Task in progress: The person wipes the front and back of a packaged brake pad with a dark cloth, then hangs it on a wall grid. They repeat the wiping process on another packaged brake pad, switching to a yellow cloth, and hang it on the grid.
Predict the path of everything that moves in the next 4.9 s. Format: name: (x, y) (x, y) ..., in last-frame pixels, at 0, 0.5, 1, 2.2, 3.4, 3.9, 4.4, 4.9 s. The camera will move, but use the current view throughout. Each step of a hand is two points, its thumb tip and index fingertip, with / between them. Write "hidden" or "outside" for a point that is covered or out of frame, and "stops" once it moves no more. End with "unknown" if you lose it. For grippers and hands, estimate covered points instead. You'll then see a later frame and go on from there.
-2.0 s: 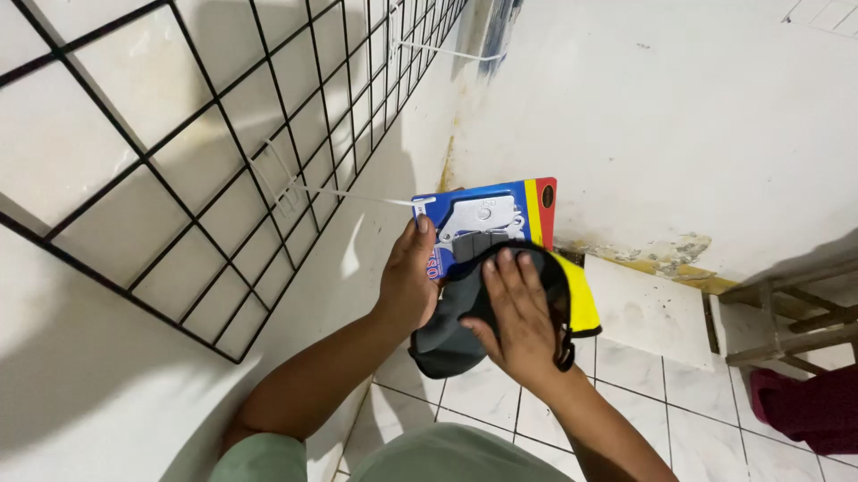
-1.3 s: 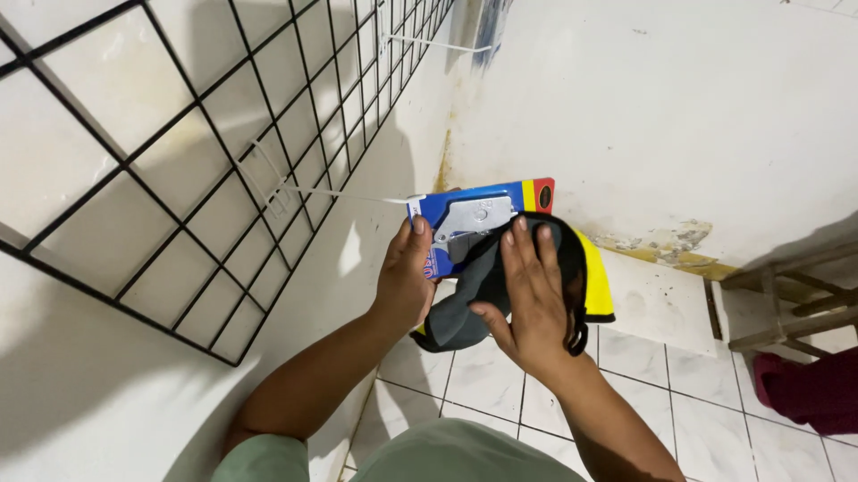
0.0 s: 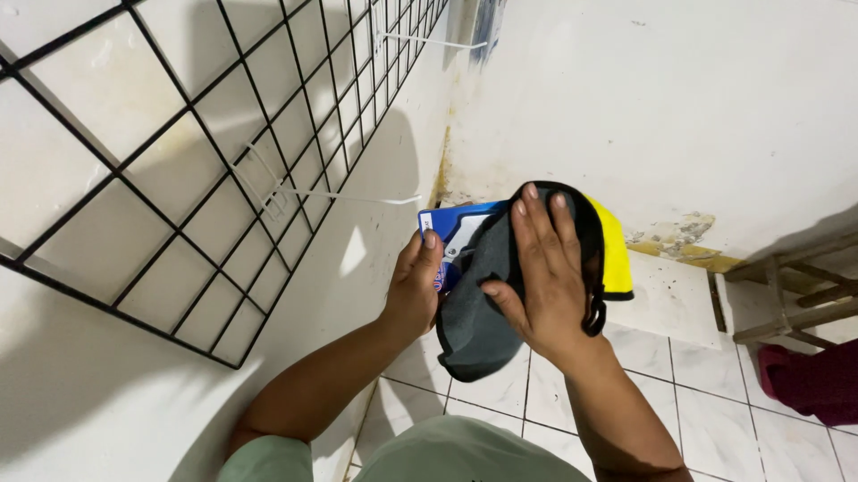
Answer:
blue brake pad package: (469, 234) (476, 226) (475, 218) (470, 218) (478, 221) (471, 217) (475, 225) (480, 231)
dark grey and yellow cloth: (512, 274) (498, 285) (490, 287) (543, 317) (507, 254) (529, 265) (569, 333) (484, 295)
left hand: (429, 242)/(451, 233) (422, 220)/(451, 203) (411, 221)/(438, 204) (399, 217)/(426, 201) (423, 215)/(453, 198) (418, 212)/(449, 191) (419, 215)/(452, 199) (427, 240)/(457, 209)
right hand: (480, 287)/(515, 205) (468, 304)/(505, 233) (468, 314)/(496, 251) (578, 254)/(603, 216) (492, 277)/(516, 229) (539, 271)/(546, 228) (604, 298)/(583, 284) (505, 268)/(520, 213)

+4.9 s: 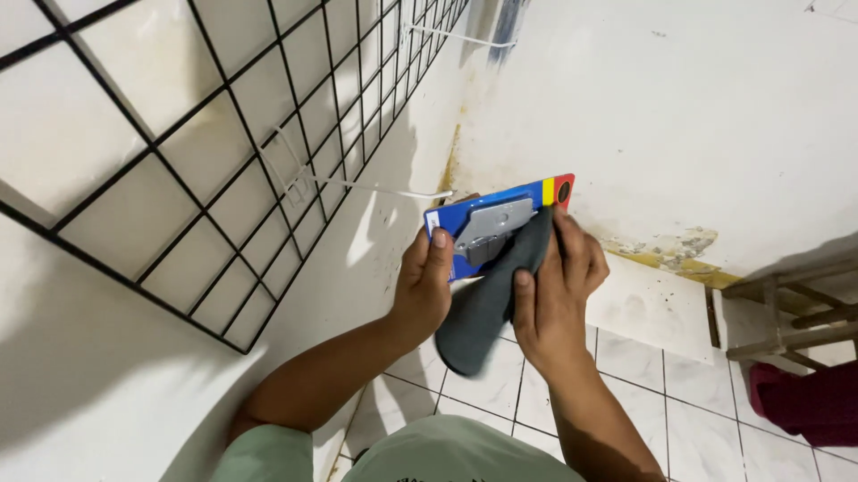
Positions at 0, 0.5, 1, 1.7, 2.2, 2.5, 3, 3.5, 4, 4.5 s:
blue brake pad package: (496, 228) (485, 221) (485, 216) (484, 219) (502, 230) (500, 230) (502, 230) (495, 222) (487, 217) (486, 213)
dark grey and yellow cloth: (496, 292) (497, 295) (493, 287) (518, 275) (524, 272) (516, 272) (528, 277) (505, 288) (510, 286) (489, 301)
left hand: (443, 234)/(473, 204) (427, 225)/(451, 214) (430, 223)/(456, 215) (429, 226)/(452, 222) (464, 221)/(499, 218) (452, 223)/(477, 246) (458, 216)/(482, 244) (447, 214)/(480, 224) (435, 219)/(462, 209) (429, 225)/(452, 206)
right hand: (519, 267)/(537, 212) (515, 261)/(512, 221) (514, 253)/(516, 214) (540, 231)/(544, 188) (550, 227)/(538, 188) (545, 237)/(532, 196) (562, 228)/(550, 190) (539, 252)/(527, 213) (545, 254)/(535, 217) (521, 275)/(514, 239)

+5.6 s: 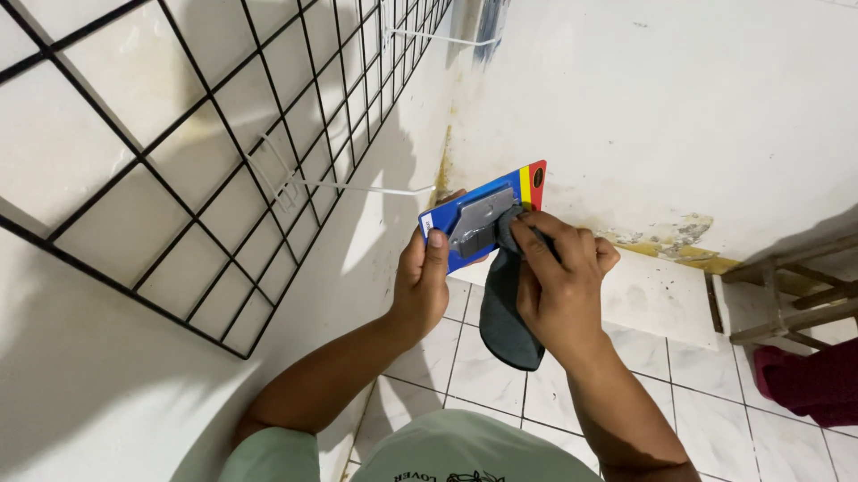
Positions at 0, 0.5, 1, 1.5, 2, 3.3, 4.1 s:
blue brake pad package: (483, 220) (488, 223) (494, 226) (496, 225) (498, 228) (472, 220) (482, 261)
dark grey and yellow cloth: (507, 292) (508, 298) (515, 305) (522, 304) (521, 302) (478, 316) (543, 303)
left hand: (436, 231)/(456, 195) (439, 235)/(461, 198) (455, 237)/(476, 206) (453, 240)/(476, 204) (455, 239)/(477, 204) (422, 241)/(432, 208) (463, 277)/(457, 228)
right hand: (528, 247)/(506, 224) (515, 240)/(508, 227) (514, 233)/(511, 226) (528, 229)/(523, 223) (524, 229)/(512, 229) (489, 264)/(483, 257) (541, 228)/(542, 218)

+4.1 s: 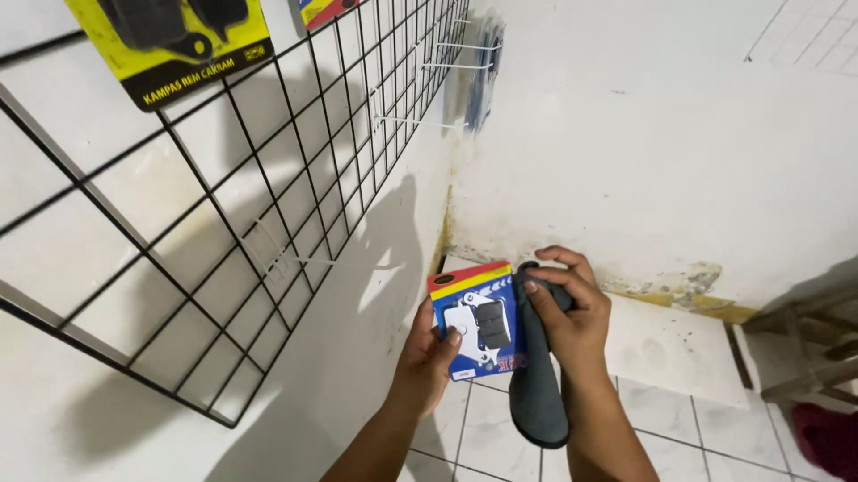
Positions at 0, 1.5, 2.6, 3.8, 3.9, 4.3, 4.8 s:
blue brake pad package: (477, 321) (487, 267) (501, 288) (477, 301) (473, 302) (477, 308) (484, 315)
dark grey and yellow cloth: (536, 361) (520, 355) (524, 356) (521, 373) (514, 377) (517, 375) (531, 369)
left hand: (459, 339)/(451, 290) (484, 300)/(448, 250) (493, 324)/(462, 266) (485, 330)/(477, 304) (482, 327)/(471, 298) (486, 333)/(473, 301) (499, 340)/(487, 308)
right hand: (528, 288)/(526, 278) (526, 290)/(520, 270) (537, 290)/(537, 269) (519, 313)/(514, 302) (520, 316)/(511, 305) (526, 314)/(515, 306) (537, 301)/(528, 297)

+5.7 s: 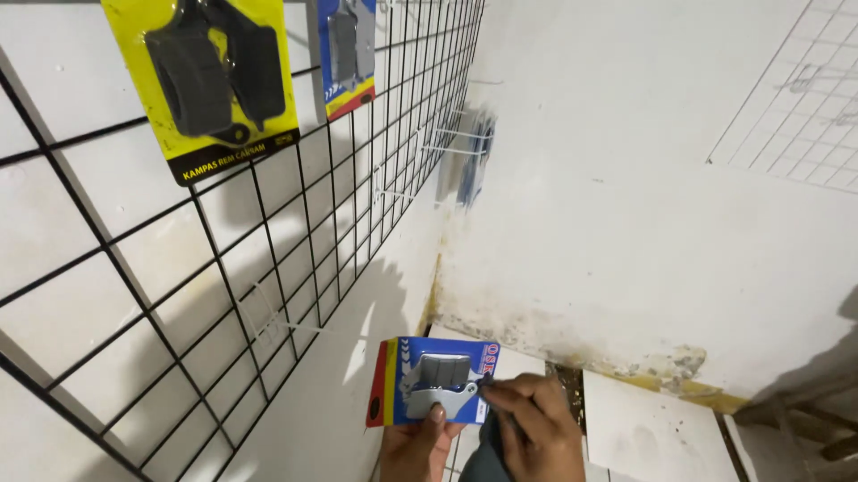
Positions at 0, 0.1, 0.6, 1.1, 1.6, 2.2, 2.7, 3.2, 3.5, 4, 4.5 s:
blue brake pad package: (433, 383) (434, 381) (439, 377) (440, 378) (436, 381) (446, 387) (448, 391) (446, 386) (448, 387) stops
dark grey and yellow cloth: (485, 453) (488, 448) (493, 465) (487, 463) outside (490, 475) (484, 459) (482, 465) (486, 471) (493, 478) (492, 464)
left hand: (441, 416)/(426, 377) (444, 415)/(429, 377) (450, 406)/(443, 380) (448, 409)/(442, 376) (446, 412)/(436, 382) (453, 419)/(445, 390) (459, 427)/(459, 396) (455, 424)/(457, 399) (460, 423)/(455, 389) (458, 422)/(456, 386) (468, 419)/(456, 380)
right hand: (498, 412)/(486, 394) (500, 405)/(488, 386) (496, 403)/(490, 389) (499, 406)/(495, 387) (481, 435)/(475, 416) (497, 417)/(497, 404) (494, 407)/(491, 391) (490, 410)/(489, 390) (488, 406)/(487, 387) (491, 409)/(486, 389) (495, 395)/(486, 391)

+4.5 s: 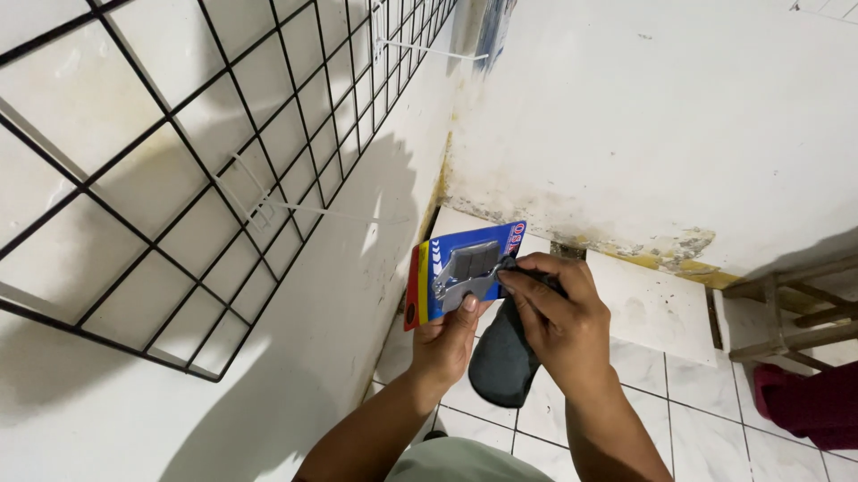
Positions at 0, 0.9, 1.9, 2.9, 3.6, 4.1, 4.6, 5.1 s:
blue brake pad package: (464, 272) (468, 274) (458, 267) (460, 266) (490, 255) (465, 262) (460, 247) (469, 258)
dark grey and yellow cloth: (504, 345) (505, 344) (492, 354) (497, 350) (537, 328) (517, 308) (483, 341) (489, 351)
left hand: (479, 300)/(468, 261) (483, 302)/(472, 264) (470, 294)/(455, 261) (473, 290)/(452, 254) (460, 293)/(465, 265) (457, 291)/(464, 261) (458, 281)/(452, 240) (466, 291)/(466, 262)
right hand: (512, 278)/(503, 274) (519, 271)/(509, 267) (509, 294)/(504, 291) (514, 285)/(514, 275) (548, 259)/(562, 249) (517, 254)/(507, 235) (504, 281)/(500, 262) (513, 294)/(508, 274)

